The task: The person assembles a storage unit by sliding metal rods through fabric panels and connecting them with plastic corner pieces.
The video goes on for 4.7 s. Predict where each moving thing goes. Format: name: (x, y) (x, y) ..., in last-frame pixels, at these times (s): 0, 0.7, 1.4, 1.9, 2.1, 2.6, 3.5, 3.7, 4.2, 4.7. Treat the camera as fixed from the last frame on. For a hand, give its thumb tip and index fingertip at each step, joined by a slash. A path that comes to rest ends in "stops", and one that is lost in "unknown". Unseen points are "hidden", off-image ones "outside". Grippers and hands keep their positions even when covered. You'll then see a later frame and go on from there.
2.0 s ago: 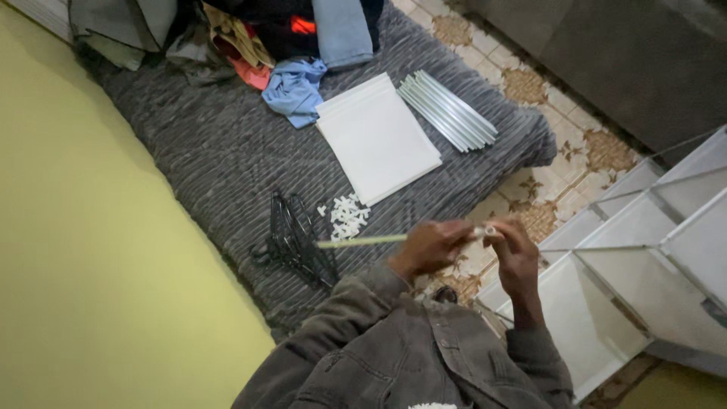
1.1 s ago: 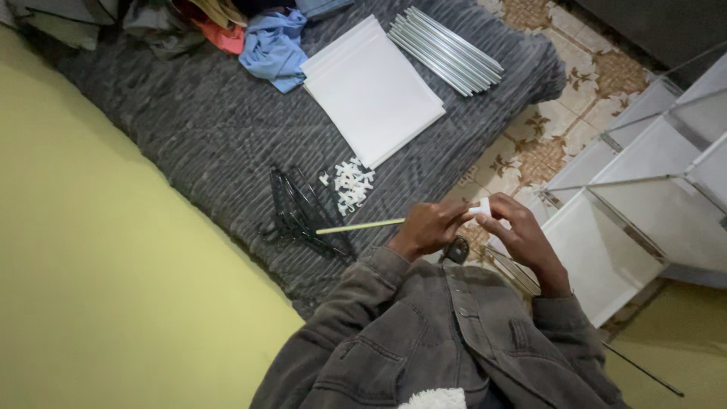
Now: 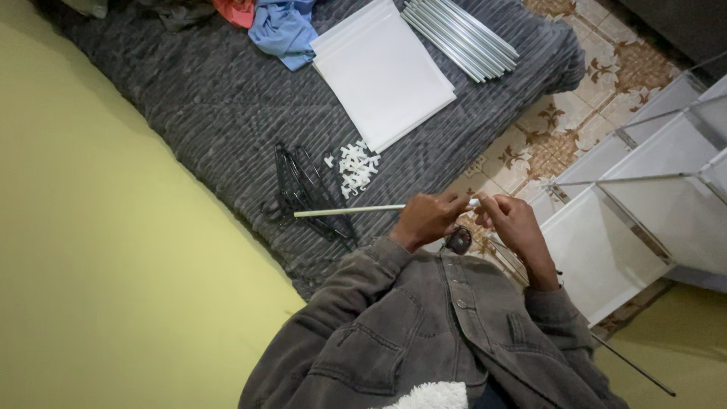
thin metal rod: (383, 208) (393, 214) (388, 203) (402, 214) (402, 206) (396, 200) (418, 187) (410, 192) (411, 184) (407, 207)
white plastic corner connector: (474, 203) (479, 205) (477, 195) (491, 198) (490, 197) (488, 197) (512, 186) (511, 182) (514, 200) (501, 216)
left hand: (464, 210)/(470, 196) (466, 210)/(473, 203) (467, 202)/(469, 194) (476, 206)/(479, 200) (478, 204)/(479, 197) (476, 205)/(474, 199) (505, 196)/(505, 185) (502, 192)/(493, 187) (492, 208)/(497, 202) (494, 221)/(493, 213)
right hand: (482, 195)/(479, 214) (483, 211)/(478, 198) (487, 188)/(479, 205) (491, 203)/(488, 192) (495, 203)/(489, 189) (500, 189)/(490, 203) (515, 193)/(511, 179) (533, 190)/(517, 190) (511, 200)/(495, 221) (499, 224)/(496, 216)

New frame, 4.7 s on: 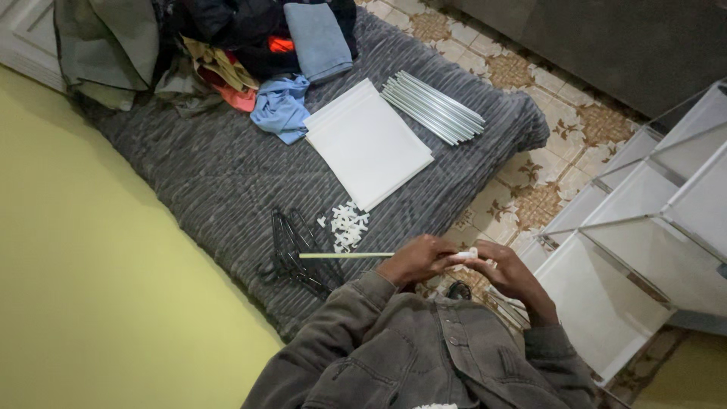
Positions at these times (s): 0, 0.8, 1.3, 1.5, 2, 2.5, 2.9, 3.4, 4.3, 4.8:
thin metal rod: (379, 254) (375, 251) (375, 246) (365, 241) (363, 246) (380, 258) (364, 248) (368, 267) (230, 269) (229, 251)
white plastic corner connector: (467, 254) (465, 242) (458, 225) (452, 221) (448, 219) (452, 227) (452, 228) (444, 231) (301, 258) hidden
left hand: (459, 259)/(459, 252) (454, 254)/(452, 248) (449, 234)/(450, 230) (441, 236)/(439, 224) (435, 231)/(443, 216) (446, 237)/(451, 241) (438, 237)/(442, 229) (436, 239)/(442, 243) (259, 293)/(256, 276) (248, 283)/(243, 263)
right hand: (466, 262)/(463, 255) (467, 240)/(465, 250) (459, 231)/(458, 215) (462, 223)/(451, 216) (451, 221)/(444, 217) (454, 226)/(447, 218) (456, 228)/(448, 232) (445, 232)/(441, 227) (307, 257)/(308, 264) (262, 244)/(266, 252)

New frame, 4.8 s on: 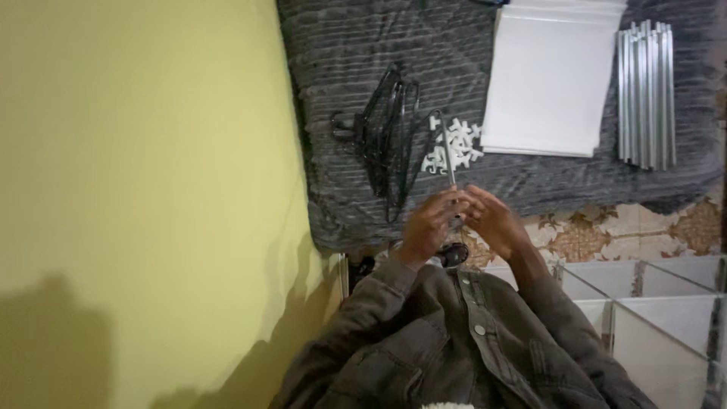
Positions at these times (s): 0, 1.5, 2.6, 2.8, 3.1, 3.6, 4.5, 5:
thin metal rod: (449, 162) (602, 233) (641, 157) (669, 153) (683, 123) hidden hidden hidden
left hand: (443, 213)/(464, 201) (620, 263)/(616, 263) outside/(703, 167) outside/(717, 167) outside/(724, 178) outside (722, 257)/(717, 259) outside
right hand: (482, 192)/(465, 189) (623, 301)/(600, 293) (685, 224)/(680, 223) (688, 200)/(682, 205) (684, 184)/(679, 190) (698, 194)/(686, 194) outside outside

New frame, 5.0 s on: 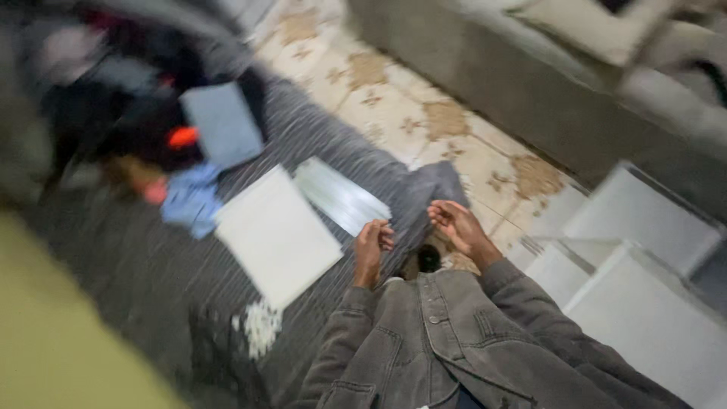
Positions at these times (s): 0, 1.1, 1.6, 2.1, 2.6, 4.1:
left hand: (374, 222)/(387, 223) (476, 311)/(475, 319) (475, 404)/outside outside outside outside
right hand: (445, 202)/(435, 205) (512, 370)/(502, 359) outside outside outside outside

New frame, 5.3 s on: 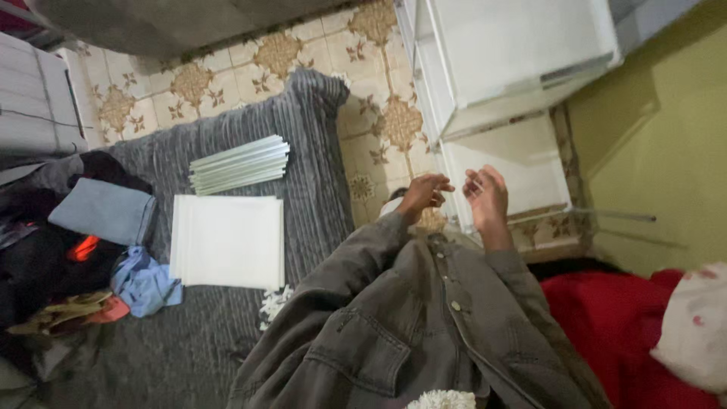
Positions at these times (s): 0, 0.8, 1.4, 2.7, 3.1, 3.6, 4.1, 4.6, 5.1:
left hand: (438, 176)/(446, 181) (432, 113)/(440, 130) (442, 130)/(445, 131) (466, 131)/(470, 125) (466, 136)/(467, 134) (439, 92)/(445, 110) outside/(416, 9) outside outside
right hand: (483, 171)/(487, 164) (448, 119)/(443, 121) (455, 113)/(444, 114) (471, 127)/(476, 118) (474, 128)/(475, 120) (464, 93)/(476, 100) (430, 17)/(449, 18) outside outside

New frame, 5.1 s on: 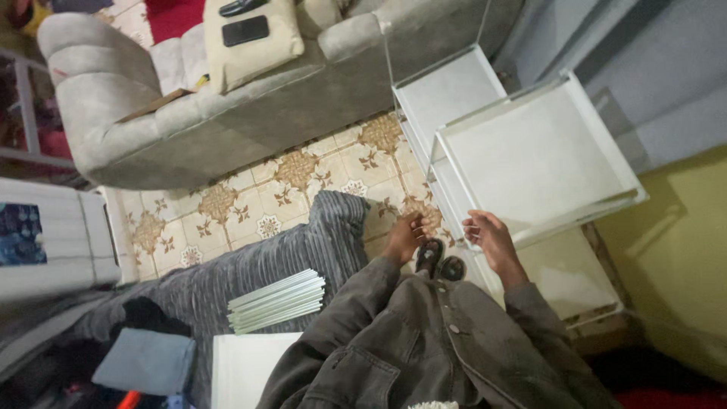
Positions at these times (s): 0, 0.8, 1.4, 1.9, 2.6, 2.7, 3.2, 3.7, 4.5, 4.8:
left hand: (414, 213)/(420, 217) (394, 132)/(410, 143) (399, 114)/(397, 122) (406, 125)/(410, 132) (411, 127)/(411, 124) (413, 128)/(414, 127) (407, 125)/(405, 120) (388, 105)/(384, 112) (420, 137)/(427, 142) (448, 174)/(448, 183)
right hand: (477, 215)/(469, 214) (443, 139)/(439, 145) (398, 101)/(395, 105) (396, 113)/(395, 119) (403, 117)/(405, 123) (401, 116)/(403, 122) (398, 113)/(400, 118) (405, 106)/(409, 106) (476, 176)/(470, 177) (503, 220)/(492, 222)

